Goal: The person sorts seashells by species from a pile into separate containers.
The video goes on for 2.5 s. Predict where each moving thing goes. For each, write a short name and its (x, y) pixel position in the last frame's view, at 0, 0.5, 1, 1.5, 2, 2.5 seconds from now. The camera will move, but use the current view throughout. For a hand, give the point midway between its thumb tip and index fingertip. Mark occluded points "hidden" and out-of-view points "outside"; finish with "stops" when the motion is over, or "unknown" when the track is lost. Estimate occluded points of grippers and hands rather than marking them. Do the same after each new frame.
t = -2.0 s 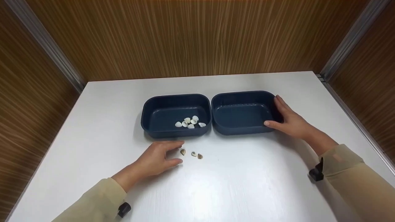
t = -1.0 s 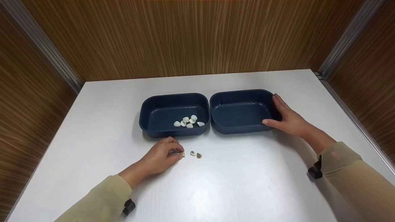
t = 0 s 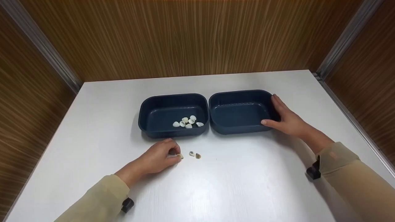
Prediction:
tan seashell with white inside: (180, 156) (180, 155) (180, 154) (180, 153) (194, 132) (214, 110)
left hand: (183, 155) (183, 154) (184, 155) (183, 154) (198, 132) (219, 109)

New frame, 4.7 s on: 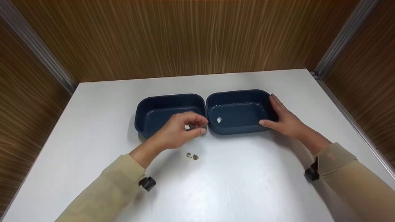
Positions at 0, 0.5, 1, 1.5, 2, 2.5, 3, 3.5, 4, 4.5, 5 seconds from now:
gray and cream seashell: (189, 155) (189, 155) (189, 155) (189, 155) (189, 155) (189, 156) (190, 157) (188, 157) (187, 154) (196, 140) (212, 113)
left hand: (209, 127) (196, 149) (192, 153) (194, 155) (193, 155) (193, 156) (193, 156) (192, 156) (190, 153) (200, 140) (216, 112)

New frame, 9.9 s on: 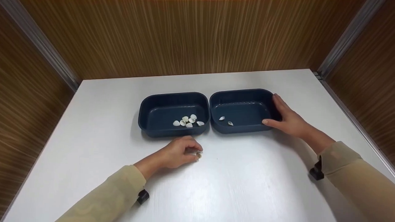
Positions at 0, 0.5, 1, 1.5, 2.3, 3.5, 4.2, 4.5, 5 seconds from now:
brown seashell: (199, 155) (199, 155) (199, 155) (199, 155) (199, 155) (198, 154) (199, 150) (200, 147) (203, 140)
left hand: (203, 154) (202, 155) (202, 155) (202, 155) (201, 155) (201, 154) (201, 150) (203, 146) (208, 139)

